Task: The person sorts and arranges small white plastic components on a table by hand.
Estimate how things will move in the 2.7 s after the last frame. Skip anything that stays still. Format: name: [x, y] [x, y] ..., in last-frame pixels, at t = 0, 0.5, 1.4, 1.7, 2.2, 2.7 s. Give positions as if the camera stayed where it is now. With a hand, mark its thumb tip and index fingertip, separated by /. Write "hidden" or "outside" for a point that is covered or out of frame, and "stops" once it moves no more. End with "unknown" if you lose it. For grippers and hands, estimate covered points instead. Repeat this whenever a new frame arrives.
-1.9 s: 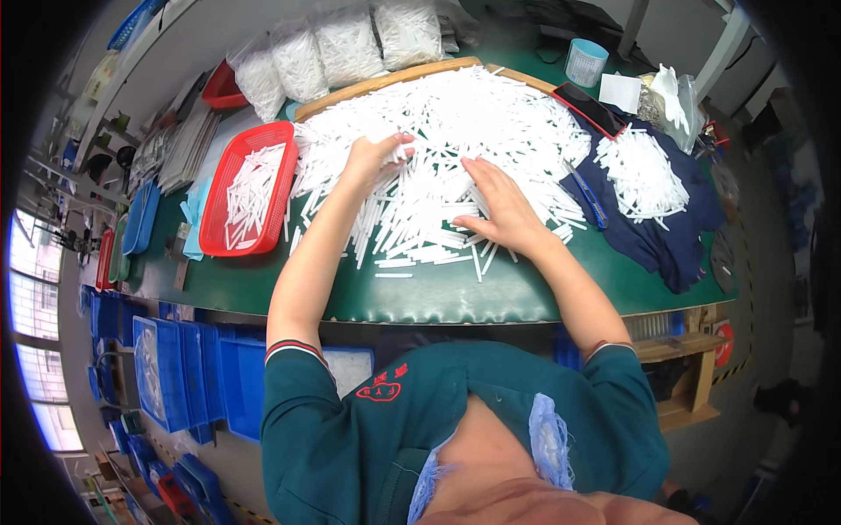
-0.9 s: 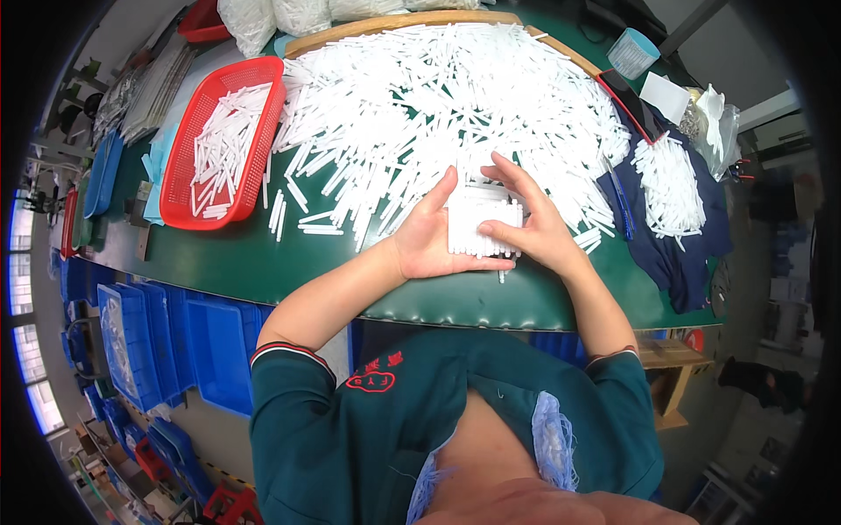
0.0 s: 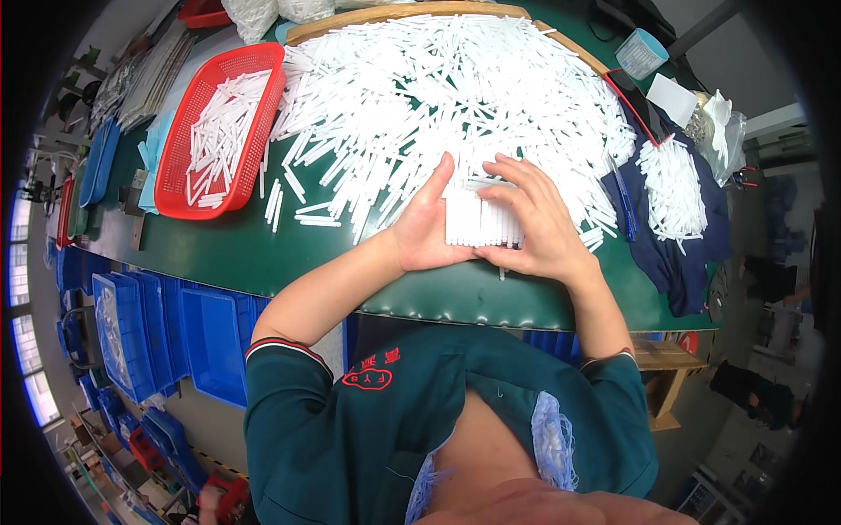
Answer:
left hand: [440, 149]/[512, 179] [434, 140]/[518, 183] [431, 142]/[514, 174] [450, 153]/[518, 190] [440, 144]/[516, 177] [424, 132]/[511, 162]
right hand: [488, 245]/[487, 188] [643, 150]/[678, 148] [490, 253]/[507, 153] [465, 260]/[474, 182] [477, 263]/[487, 175] [502, 241]/[512, 166]

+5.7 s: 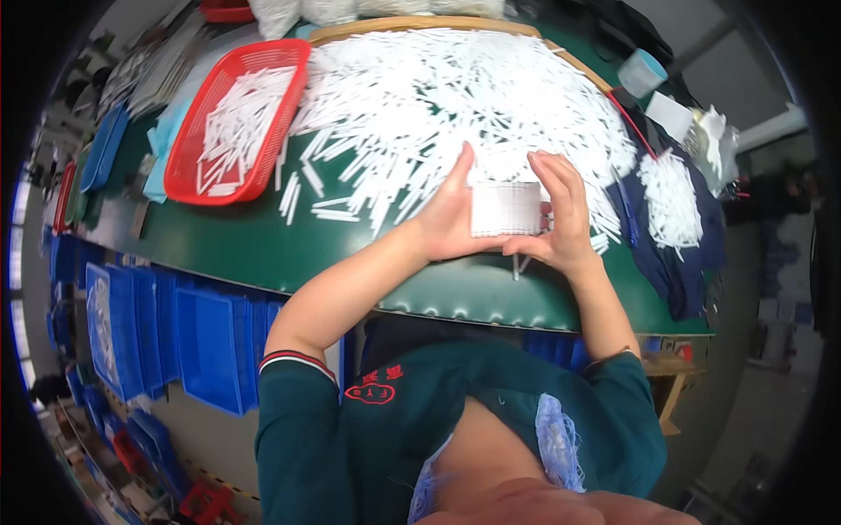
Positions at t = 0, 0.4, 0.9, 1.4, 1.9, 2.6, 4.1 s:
bunch of white plastic sticks: [506, 209] [505, 217] [505, 219] [508, 223] [509, 222] [510, 221] [512, 228]
right hand: [499, 246]/[532, 163] [529, 257]/[557, 179] [521, 255]/[539, 186] [523, 260]/[542, 185] [537, 253]/[568, 174] [537, 246]/[563, 177] [660, 173]/[690, 167]

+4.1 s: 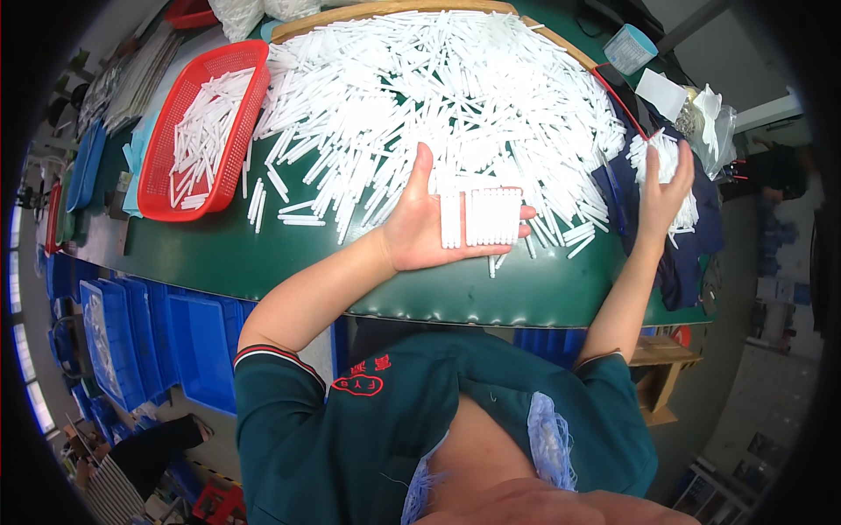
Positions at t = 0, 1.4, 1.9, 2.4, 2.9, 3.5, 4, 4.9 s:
right hand: [648, 148]/[681, 141] [497, 248]/[508, 166] [494, 247]/[502, 171] [479, 251]/[489, 173] [472, 250]/[480, 180] [490, 247]/[505, 161] [485, 248]/[493, 174] [487, 248]/[498, 169]

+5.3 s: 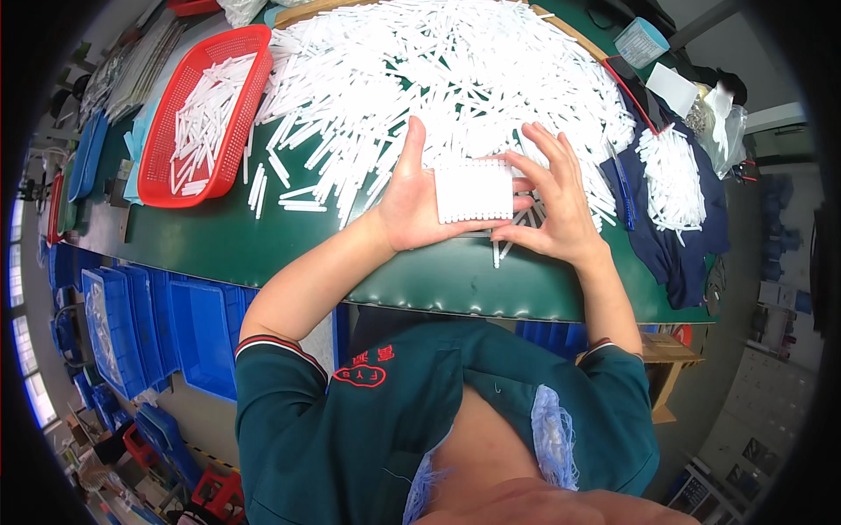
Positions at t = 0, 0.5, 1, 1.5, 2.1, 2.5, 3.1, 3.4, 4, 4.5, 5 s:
left hand: [403, 113]/[514, 156] [407, 114]/[511, 145] [405, 114]/[504, 144] [402, 113]/[505, 146] [425, 119]/[509, 154] unknown
right hand: [495, 234]/[509, 154] [492, 252]/[486, 185] [497, 245]/[490, 184] [500, 242]/[493, 182] [475, 265]/[463, 197] [481, 266]/[474, 186] [567, 200]/[577, 131] unknown

